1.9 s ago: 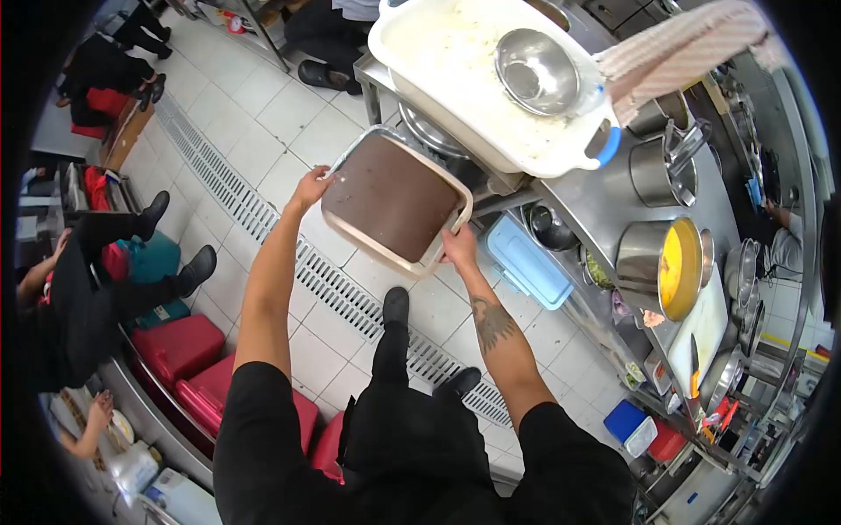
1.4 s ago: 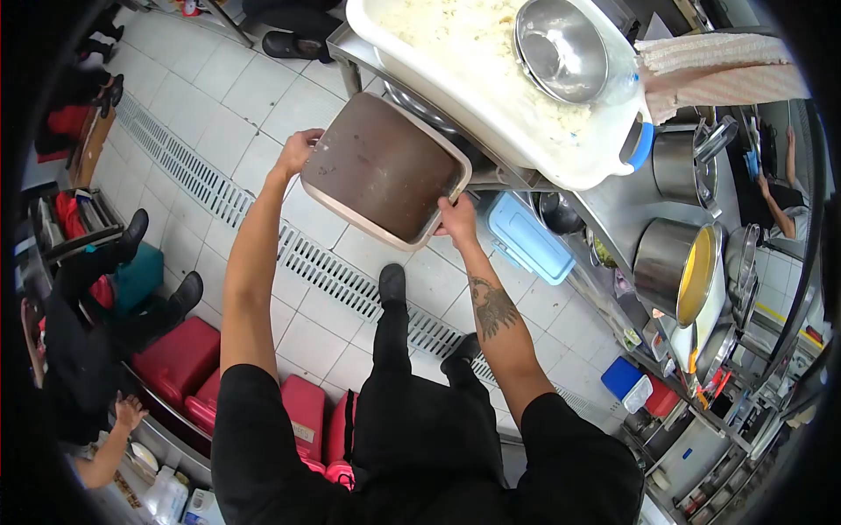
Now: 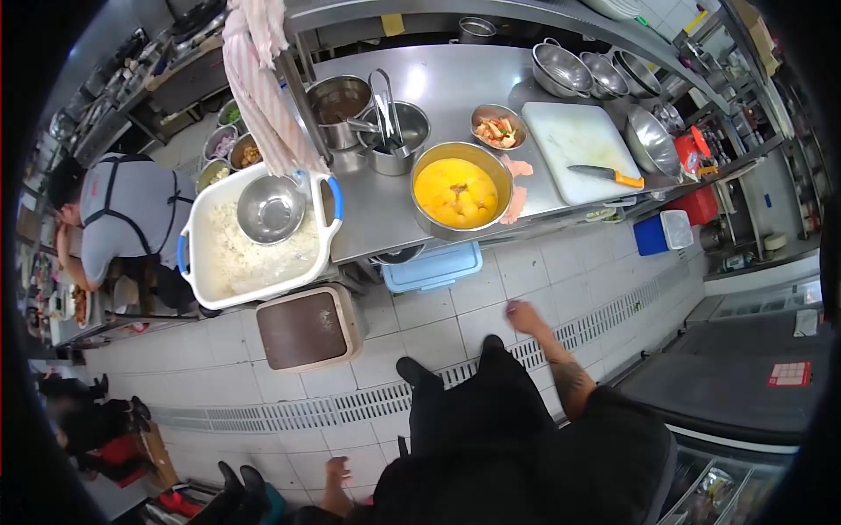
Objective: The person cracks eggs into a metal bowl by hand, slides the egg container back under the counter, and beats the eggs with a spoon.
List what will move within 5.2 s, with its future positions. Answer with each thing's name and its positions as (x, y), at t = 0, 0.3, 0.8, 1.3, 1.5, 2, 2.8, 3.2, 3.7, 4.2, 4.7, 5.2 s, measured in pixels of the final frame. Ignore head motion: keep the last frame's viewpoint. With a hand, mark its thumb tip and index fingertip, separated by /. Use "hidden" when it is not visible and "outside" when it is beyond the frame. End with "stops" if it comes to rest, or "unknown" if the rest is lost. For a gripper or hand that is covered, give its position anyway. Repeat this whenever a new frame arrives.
long metal spoon: hidden hidden hidden hidden (392, 130) (457, 105) (471, 184) (477, 188) (467, 176) (480, 197) (474, 181) (467, 176)
left hand: (344, 457)/(344, 456) (366, 414)/(366, 411) (464, 420)/(457, 417) (407, 423)/(411, 421) (365, 393)/(367, 391) (403, 197)/(392, 196) (404, 189)/(390, 192) stops
right hand: (508, 314)/(505, 312) (537, 163)/(534, 164) (356, 122)/(349, 124) (371, 75)/(361, 76) (396, 115)/(391, 116) (485, 101)/(499, 97) (487, 177)/(489, 182) (487, 181)/(487, 185) (483, 180)/(485, 185) (488, 180)/(485, 185) (481, 178)/(483, 179) (484, 172)/(480, 179)

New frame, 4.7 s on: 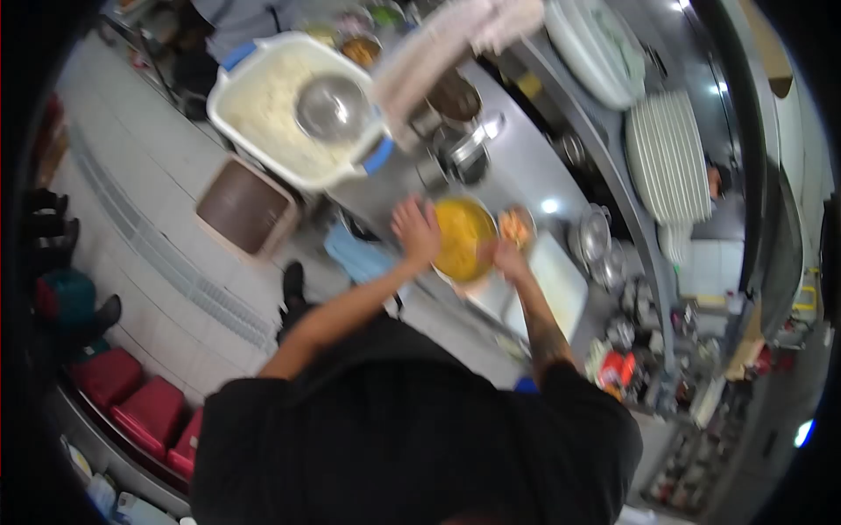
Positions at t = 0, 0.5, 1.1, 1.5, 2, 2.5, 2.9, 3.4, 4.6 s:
long metal spoon: (472, 248) (471, 240) (477, 240) (476, 244) (483, 253) (464, 265) (473, 256) (466, 263) (473, 255)
right hand: (479, 252)/(478, 253) (483, 250)/(476, 251) (483, 255)/(478, 258) (484, 253)/(476, 254) (482, 255)/(478, 257) (471, 266)/(471, 272) (482, 261)/(477, 266) stops

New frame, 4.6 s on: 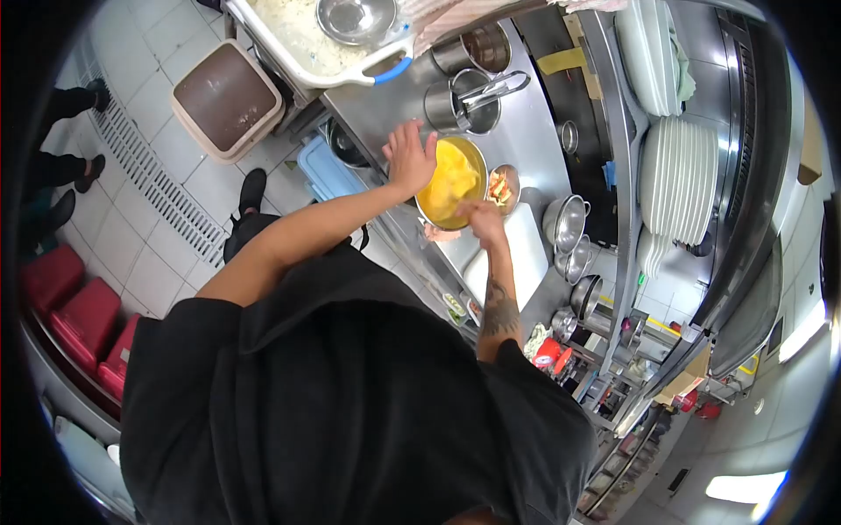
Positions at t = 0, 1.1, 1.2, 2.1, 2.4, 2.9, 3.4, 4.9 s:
long metal spoon: (459, 201) (447, 215) (473, 186) (462, 185) (445, 204) (460, 190) (464, 194) (455, 198)

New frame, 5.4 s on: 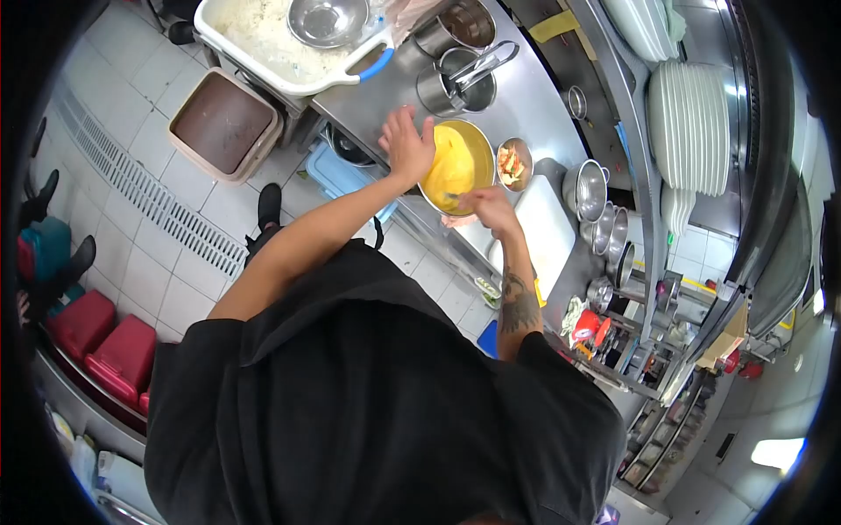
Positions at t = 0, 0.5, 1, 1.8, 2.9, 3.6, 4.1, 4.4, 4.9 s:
long metal spoon: (455, 197) (472, 182) (477, 191) (471, 177) (469, 180) (534, 200) (513, 231) (479, 209) (490, 193)
left hand: (432, 121)/(412, 109) (431, 121)/(411, 109) (431, 129)/(409, 116) (431, 120)/(411, 108) (431, 121)/(414, 108) (433, 122)/(417, 113) (432, 122)/(414, 112) (432, 121)/(410, 113) (427, 180)/(422, 184)
right hand: (478, 192)/(474, 195) (483, 195)/(478, 195) (482, 190)/(479, 195) (483, 187)/(477, 187) (474, 187)/(469, 186) (549, 229)/(546, 234) (503, 247)/(500, 243) (487, 236)/(480, 245) (505, 215)/(498, 226)

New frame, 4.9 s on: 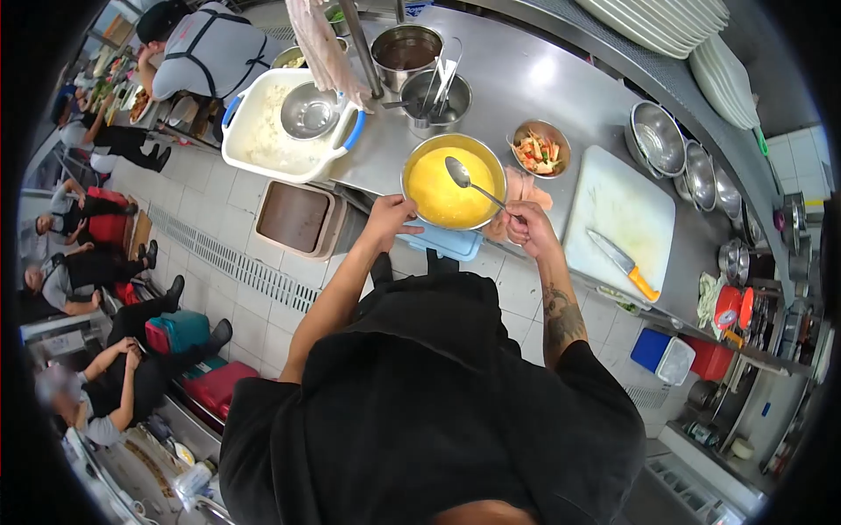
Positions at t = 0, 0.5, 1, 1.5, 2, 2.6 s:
metal pot of eggs: (453, 182) (453, 182) (453, 183) (452, 184) (447, 189) (278, 189)
long metal spoon: (482, 190) (475, 169) (485, 162) (469, 108) (445, 93) hidden
left hand: (416, 205)/(418, 210) (415, 198)/(419, 204) (415, 202)/(418, 205) (413, 202)/(416, 206) (413, 211)/(417, 217) (238, 227)/(247, 234)
right hand: (512, 206)/(510, 221) (512, 172)/(517, 187) (508, 163)/(518, 160) (507, 104)/(508, 103) (453, 80)/(461, 77) (507, 137)/(503, 127)

